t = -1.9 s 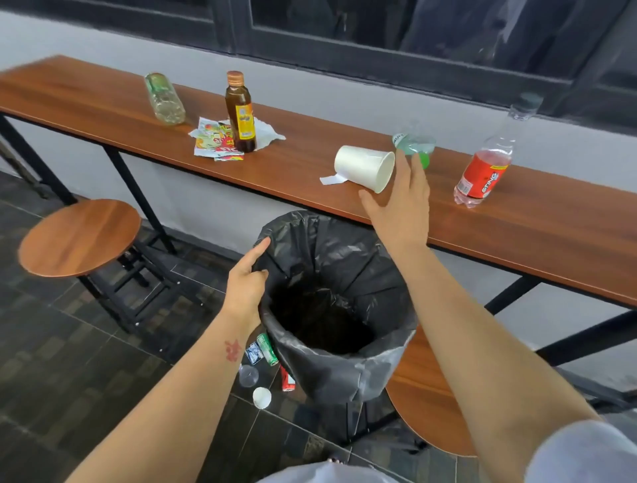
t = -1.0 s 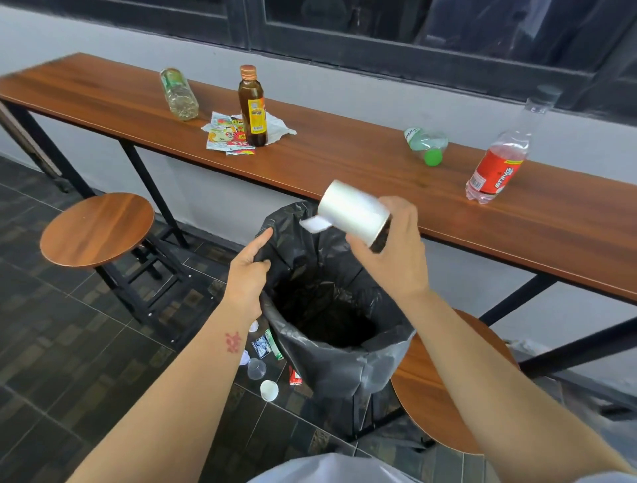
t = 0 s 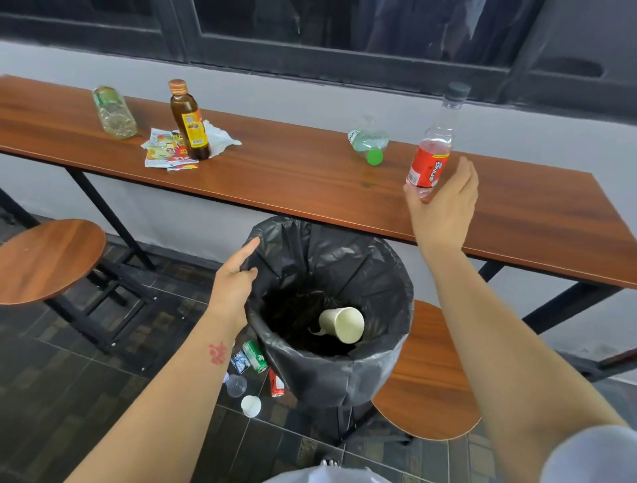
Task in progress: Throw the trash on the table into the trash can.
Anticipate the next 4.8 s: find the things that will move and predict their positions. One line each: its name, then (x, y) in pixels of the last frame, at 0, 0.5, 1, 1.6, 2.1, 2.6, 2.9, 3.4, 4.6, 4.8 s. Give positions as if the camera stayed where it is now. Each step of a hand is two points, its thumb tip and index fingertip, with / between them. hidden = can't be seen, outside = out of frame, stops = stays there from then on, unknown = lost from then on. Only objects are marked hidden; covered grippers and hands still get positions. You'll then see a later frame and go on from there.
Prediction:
trash can with black liner: (330, 304) (337, 298) (324, 307) (313, 315) (312, 312) (317, 300) (318, 287) (310, 297) (150, 332) (139, 318)
clear bottle with red label: (434, 153) (433, 150) (315, 255) (306, 323) (304, 298) stops
crushed bottle with green cap: (368, 142) (368, 142) (368, 142) (368, 142) (368, 142) (368, 142) (371, 139) (369, 143) (251, 322) (240, 303)
left hand: (253, 270)/(259, 237) (260, 265)/(266, 232) (248, 273)/(253, 237) (237, 282)/(242, 244) (239, 276)/(245, 238) (244, 270)/(248, 235) (244, 264)/(247, 229) (236, 278)/(238, 243) (64, 305)/(62, 267) (55, 290)/(52, 254)
right hand: (411, 185)/(464, 160) (409, 173)/(439, 164) (315, 286)/(328, 248) (313, 334)/(310, 294) (317, 231)/(327, 193) (360, 168)/(370, 136) (370, 162)/(366, 137) (375, 163)/(369, 135) (175, 334)/(164, 315) (155, 308)/(155, 283)

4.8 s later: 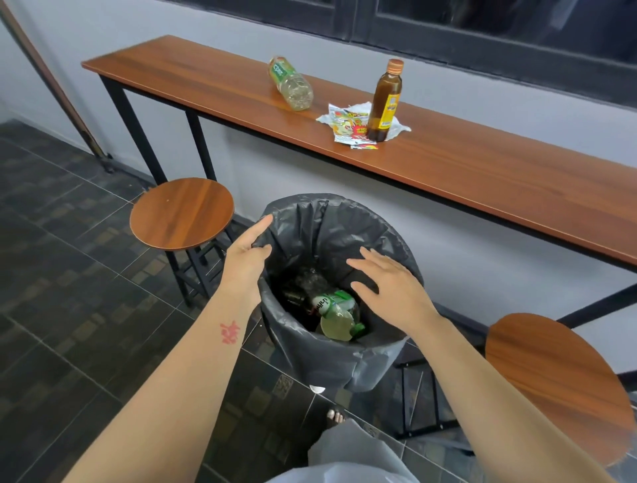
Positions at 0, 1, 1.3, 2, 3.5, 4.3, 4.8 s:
trash can with black liner: (338, 286) (332, 227) (333, 226) (328, 229) (317, 221) (301, 223) (286, 216)
brown bottle with yellow label: (385, 103) (388, 104) (388, 100) (319, 245) (242, 209) stops
snack wrappers with white tissue: (356, 124) (356, 124) (356, 124) (356, 124) (347, 119) (289, 239) (241, 209)
left hand: (270, 246)/(272, 213) (271, 198)/(274, 172) (273, 194)/(277, 166) (269, 193)/(272, 165) (263, 186)/(269, 160) (240, 191)/(241, 161) (222, 187)/(220, 158)
right hand: (353, 280)/(347, 255) (371, 110)/(392, 104) (369, 108)/(391, 94) (326, 249)/(328, 227) (366, 133)/(364, 120) (308, 239)/(295, 226) (283, 178)/(283, 168)

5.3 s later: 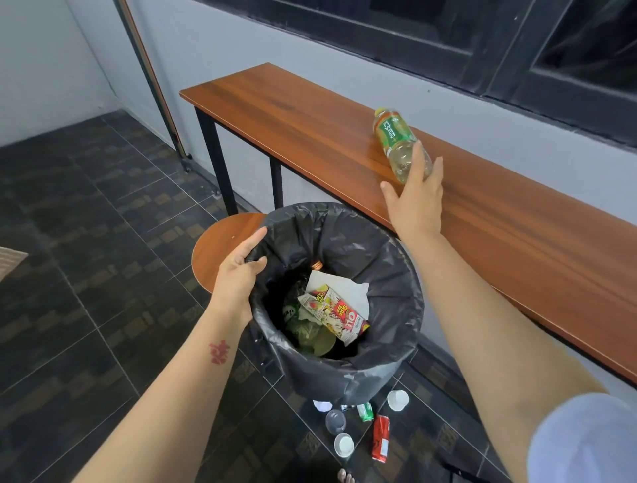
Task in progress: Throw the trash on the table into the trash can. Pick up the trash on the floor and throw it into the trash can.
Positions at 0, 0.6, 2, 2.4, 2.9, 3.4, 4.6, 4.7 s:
trash can with black liner: (336, 296) (322, 292) (310, 294) (307, 304) (306, 381) (300, 469) (246, 420) (245, 416)
clear bottle with green label: (400, 143) (386, 155) (257, 415) stops
left hand: (263, 262)/(268, 231) (251, 263)/(254, 233) (243, 265)/(243, 236) (244, 290)/(247, 259) (231, 383)/(229, 345) outside/(221, 461) (210, 442)/(200, 428) (210, 436)/(200, 422)
right hand: (386, 182)/(422, 144) (389, 183)/(414, 158) (369, 286)/(381, 258) (364, 301)/(377, 270) (363, 365)/(371, 329) (353, 439)/(350, 401) (270, 399)/(269, 380) (268, 396)/(268, 377)

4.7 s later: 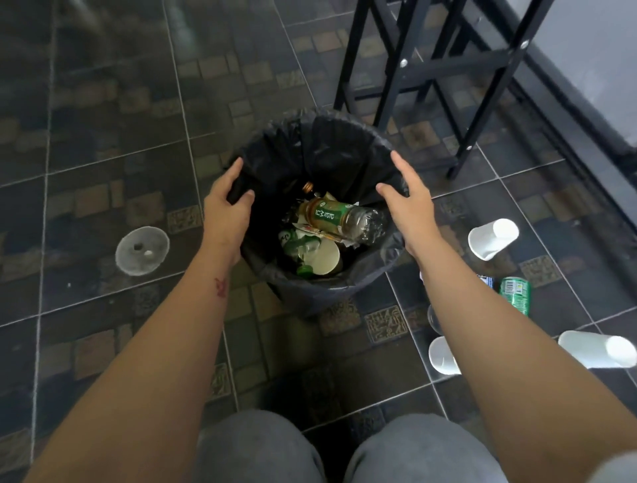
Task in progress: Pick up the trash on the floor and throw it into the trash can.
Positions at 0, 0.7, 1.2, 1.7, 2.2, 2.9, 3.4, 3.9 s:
crumpled white paper: (437, 281) (437, 281) (437, 281) (437, 281) (442, 282) (470, 239) (338, 189) hidden
small blue packet: (485, 282) (485, 282) (485, 282) (485, 282) (472, 294) (506, 260) (410, 199) (361, 217)
left hand: (252, 193)/(244, 158) (255, 185)/(245, 160) (402, 230)/(393, 197) (437, 287)/(447, 261) (432, 288)/(446, 268) (471, 251)/(473, 227) (336, 203)/(330, 167) (312, 216)/(295, 195)
right hand: (381, 184)/(394, 151) (373, 200)/(391, 169) (456, 264)/(474, 236) (484, 296)/(500, 271) (466, 311)/(471, 265) (482, 268)/(529, 234) (385, 216)/(437, 155) (353, 228)/(370, 184)

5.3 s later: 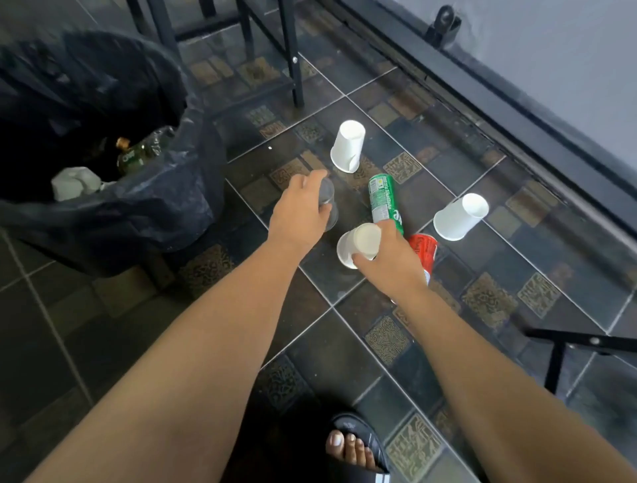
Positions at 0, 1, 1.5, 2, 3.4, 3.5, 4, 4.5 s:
clear plastic cup: (326, 202) (40, 98) (46, 123) (51, 147) (51, 147) (51, 147) (51, 147) hidden
white paper cup: (359, 245) (150, 72) (119, 123) stops
white paper cup: (347, 146) (347, 146) (347, 146) (347, 146) (342, 146) (335, 141) (268, 40) (2, 74)
green soda can: (384, 202) (384, 202) (384, 202) (384, 202) (391, 174) (391, 166) (341, 63) (28, 20)
left hand: (328, 202)/(322, 168) (47, 128)/outside (66, 126)/(52, 112) (274, 124)/(257, 97) (338, 154)/(333, 127) (331, 150)/(324, 118) (269, 82)/(226, 18) (26, 112)/outside
right hand: (356, 254)/(377, 229) (129, 85)/(137, 9) (144, 105)/(158, 64) (318, 153)/(334, 131) (378, 200)/(406, 179) (377, 193)/(404, 173) (338, 108)/(375, 65) (121, 92)/(117, 21)

